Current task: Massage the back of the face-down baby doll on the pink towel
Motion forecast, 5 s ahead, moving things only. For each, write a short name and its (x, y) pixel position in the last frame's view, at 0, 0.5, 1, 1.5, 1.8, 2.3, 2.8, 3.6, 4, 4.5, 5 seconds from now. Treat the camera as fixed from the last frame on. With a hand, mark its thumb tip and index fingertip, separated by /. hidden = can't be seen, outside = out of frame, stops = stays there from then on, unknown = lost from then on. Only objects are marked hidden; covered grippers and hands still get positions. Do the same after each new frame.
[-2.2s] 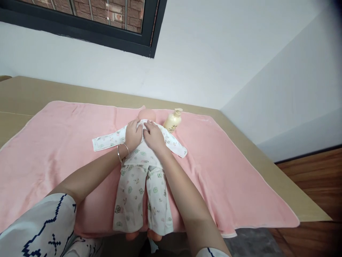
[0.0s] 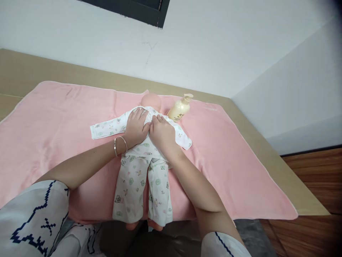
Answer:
left hand: (148, 122)/(149, 113) (149, 122)/(149, 114) (149, 123)/(150, 115) (148, 122)/(150, 114) (149, 123)/(152, 120) (149, 121)/(152, 117) (149, 121)/(150, 113) (145, 117)/(148, 111) stops
right hand: (153, 123)/(152, 118) (153, 120)/(152, 111) (154, 120)/(153, 111) (151, 127)/(151, 119) (156, 119)/(156, 111) (154, 119)/(151, 113) (154, 122)/(152, 115) (152, 122)/(150, 111) (154, 120)/(153, 106) (148, 123)/(146, 114) (189, 104)/(197, 86)

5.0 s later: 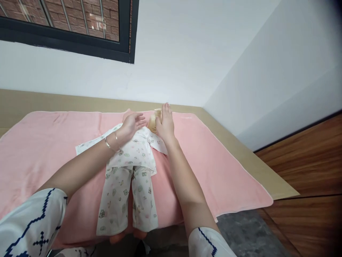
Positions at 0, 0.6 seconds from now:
right hand: (159, 118)/(162, 104) (151, 124)/(153, 110)

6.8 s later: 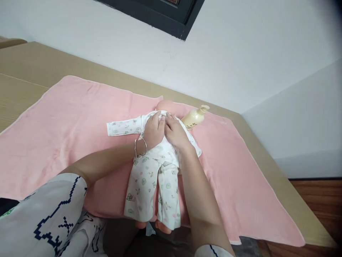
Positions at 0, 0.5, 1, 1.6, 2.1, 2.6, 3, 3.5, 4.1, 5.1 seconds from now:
left hand: (164, 115)/(164, 112) (165, 117)/(164, 113) (164, 120)/(164, 114) (165, 122)/(164, 116) (165, 123)/(166, 121) (164, 121)/(162, 117) (164, 121)/(160, 119) (162, 119)/(162, 114) (163, 122)/(161, 121) (165, 124)/(162, 124)

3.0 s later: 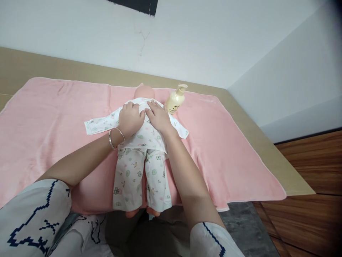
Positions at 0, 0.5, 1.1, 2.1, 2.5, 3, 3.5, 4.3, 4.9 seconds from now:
left hand: (142, 111)/(139, 109) (140, 109)/(141, 104) (141, 111)/(140, 111) (144, 113)/(141, 114) (157, 104)/(164, 103) (159, 78)/(172, 80) (159, 76)/(169, 82) (159, 81)/(167, 88) (136, 88)/(148, 90)
right hand: (147, 109)/(146, 103) (146, 109)/(145, 104) (145, 110)/(146, 102) (150, 112)/(147, 115) (186, 90)/(192, 70) (178, 95)/(187, 78) (171, 101)/(180, 83) (173, 103)/(178, 85) (171, 105)/(173, 88)

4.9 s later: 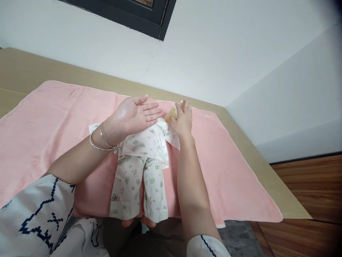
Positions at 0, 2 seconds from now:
left hand: (145, 99)/(154, 102) (161, 119)/(168, 103)
right hand: (173, 117)/(176, 102) (135, 140)/(144, 97)

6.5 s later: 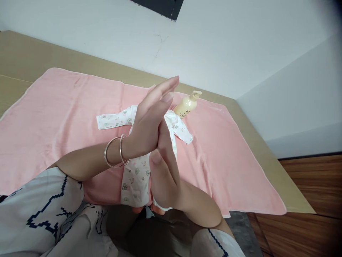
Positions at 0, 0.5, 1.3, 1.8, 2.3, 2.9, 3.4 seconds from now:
left hand: (167, 93)/(184, 82) (158, 88)/(164, 86) (163, 84)/(169, 90) (148, 92)/(153, 97) (146, 99)/(151, 103) (150, 102)/(153, 104) (151, 110)/(157, 107)

